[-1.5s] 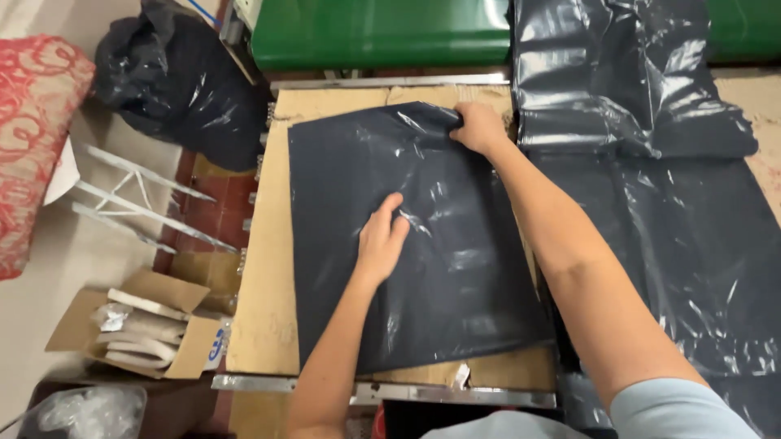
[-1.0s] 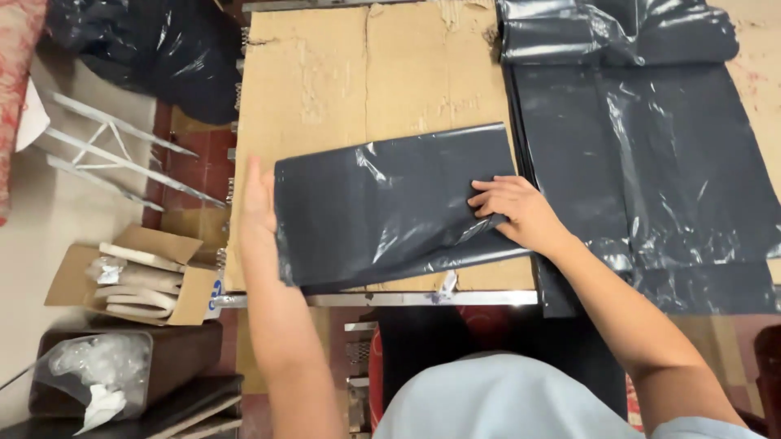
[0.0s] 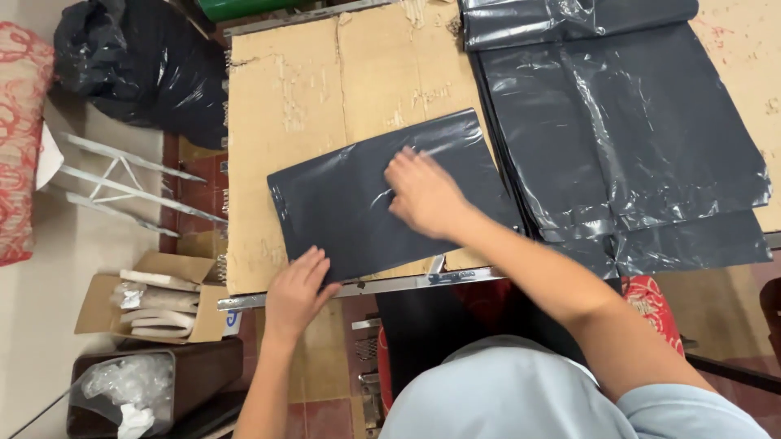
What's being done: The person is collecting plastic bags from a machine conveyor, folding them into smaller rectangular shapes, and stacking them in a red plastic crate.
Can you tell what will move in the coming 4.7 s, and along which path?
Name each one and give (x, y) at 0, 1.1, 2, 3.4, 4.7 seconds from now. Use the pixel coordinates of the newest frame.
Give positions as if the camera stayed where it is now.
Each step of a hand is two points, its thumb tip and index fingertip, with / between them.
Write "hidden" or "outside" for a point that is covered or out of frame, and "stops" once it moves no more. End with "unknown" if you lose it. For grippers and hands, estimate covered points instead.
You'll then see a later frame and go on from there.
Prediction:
black plastic bag bundle: (390, 199) (362, 213) (356, 200) stops
black plastic bag bundle: (610, 128) (610, 128) (566, 128) (529, 121) (533, 125)
left hand: (342, 284)/(328, 256) (360, 200)/(348, 169) (523, 208)/(552, 175) (493, 61)/(461, 53) (569, 52)/(576, 48)
right hand: (391, 201)/(389, 165) (665, 164)/(673, 148) (755, 107)/(760, 97) outside outside

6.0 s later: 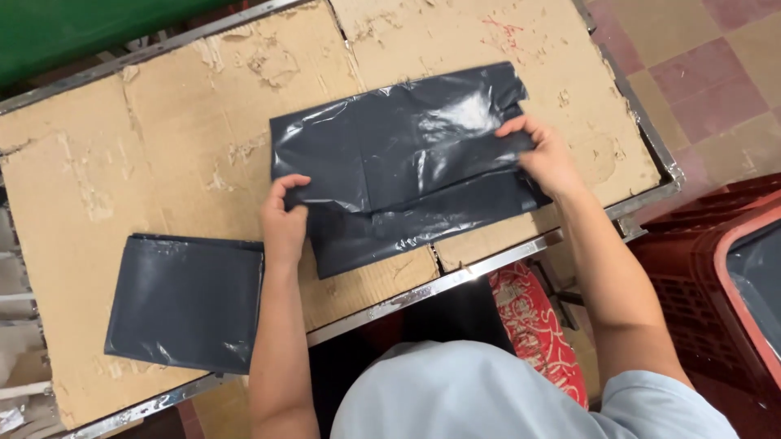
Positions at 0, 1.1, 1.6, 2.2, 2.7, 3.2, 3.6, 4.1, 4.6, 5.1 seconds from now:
black plastic bag bundle: (189, 302) (189, 302) (189, 302) (189, 302) (216, 289) (212, 312) (305, 304) outside outside outside
black plastic bag bundle: (409, 165) (452, 181) (493, 161) (443, 193) (198, 286) (209, 304) (307, 297) outside outside outside
left hand: (303, 211)/(306, 179) (451, 295)/(436, 294) (417, 128)/(426, 154) (367, 252)/(354, 226) (141, 282)/(112, 283) (154, 276)/(131, 253) (228, 280)/(194, 253) (279, 236)/(273, 209) (280, 237)/(272, 221) (275, 250)/(272, 237)
right hand: (505, 164)/(496, 128) (447, 267)/(431, 243) (538, 194)/(518, 200) (480, 208)/(488, 169) (248, 288)/(252, 259) (226, 298)/(224, 214) (375, 288)/(365, 248) outside outside outside

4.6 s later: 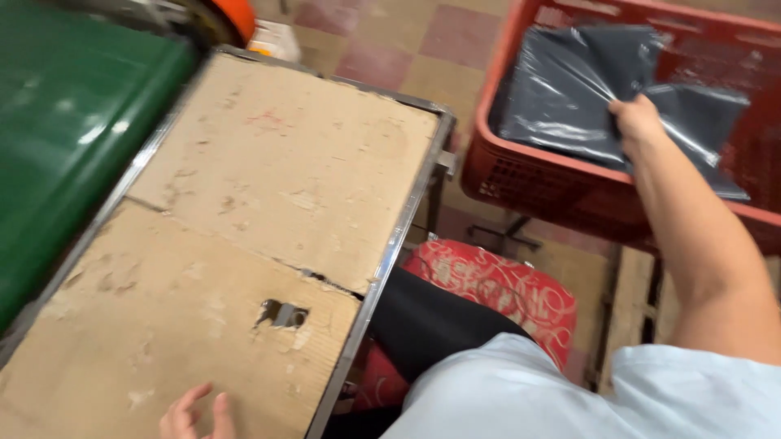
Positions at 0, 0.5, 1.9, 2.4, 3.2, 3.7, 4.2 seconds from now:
black plastic bag bundle: hidden hidden hidden outside (33, 149) (237, 224) (266, 210)
left hand: (222, 394)/(206, 388) (224, 409)/(215, 401) (218, 411)/(215, 405) (39, 377)/(55, 375) outside outside outside
right hand: (607, 102)/(612, 93) (584, 116)/(624, 112) unknown

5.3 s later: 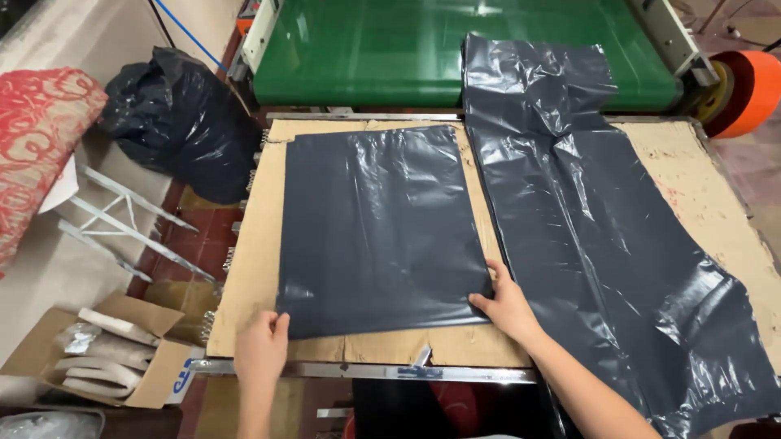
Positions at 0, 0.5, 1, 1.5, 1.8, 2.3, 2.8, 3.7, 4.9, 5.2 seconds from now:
black plastic bag bundle: (378, 229) (386, 237) (381, 245) (372, 286) (374, 286) (397, 326) (369, 299) (348, 297) stops
black plastic bag bundle: (598, 232) (598, 232) (598, 232) (598, 232) (598, 232) (598, 232) (598, 232) (634, 328) (550, 241) (545, 239)
left hand: (283, 317)/(280, 328) (364, 269)/(354, 242) (283, 206)/(323, 213) (290, 256)/(266, 241) (309, 357)/(299, 345) (371, 289)/(383, 307) (333, 284)/(314, 260) outside/(627, 437) (504, 311)/(498, 264) (579, 280)/(582, 231)
right hand: (472, 297)/(485, 263) (451, 181)/(453, 151) (436, 179)/(439, 170) (470, 317)/(454, 310) (466, 338)/(454, 315) (423, 392)/(412, 380) (602, 322)/(600, 306) outside (637, 193)/(644, 192) (621, 171)/(654, 169)

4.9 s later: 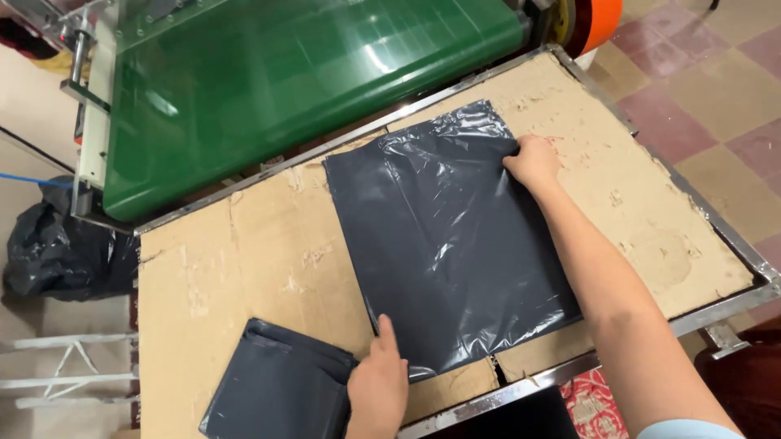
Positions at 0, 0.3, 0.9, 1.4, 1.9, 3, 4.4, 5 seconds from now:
black plastic bag bundle: (278, 388) (278, 388) (278, 388) (278, 388) (278, 388) (278, 388) (294, 386) (295, 393)
black plastic bag bundle: (449, 244) (446, 243) (465, 262) (479, 280) (474, 291) (544, 278) (408, 301) (306, 364)
left hand: (404, 363)/(379, 318) (462, 303)/(445, 250) (347, 225)/(389, 226) (364, 266)/(341, 261) (449, 314)/(425, 273) (484, 266)/(462, 266) (211, 389)/(203, 395) (223, 409)/(187, 401)
right hand: (511, 161)/(518, 156) (485, 146)/(517, 129) (508, 177)/(503, 163) (593, 276)/(580, 281) (488, 247)/(501, 206) (604, 320)/(589, 322) (415, 322)/(423, 325) outside/(252, 432)

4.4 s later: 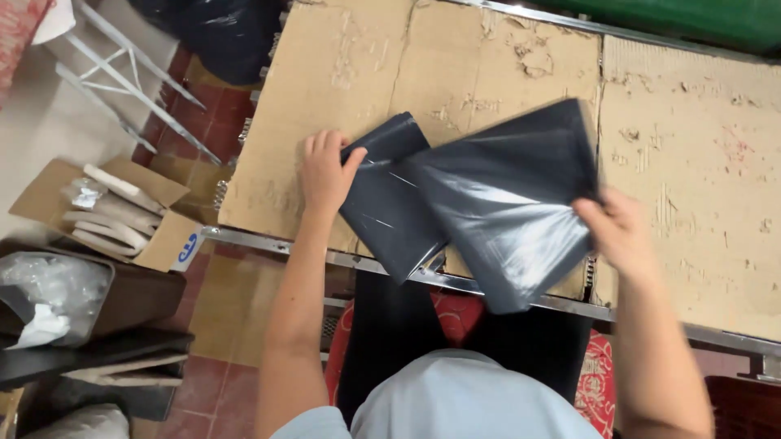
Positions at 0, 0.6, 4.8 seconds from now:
black plastic bag bundle: (512, 201) (399, 192) hidden
left hand: (358, 147)/(344, 147) (362, 170)/(341, 140) (508, 185)/(503, 171)
right hand: (581, 205)/(586, 212) (395, 239)/(397, 199) outside

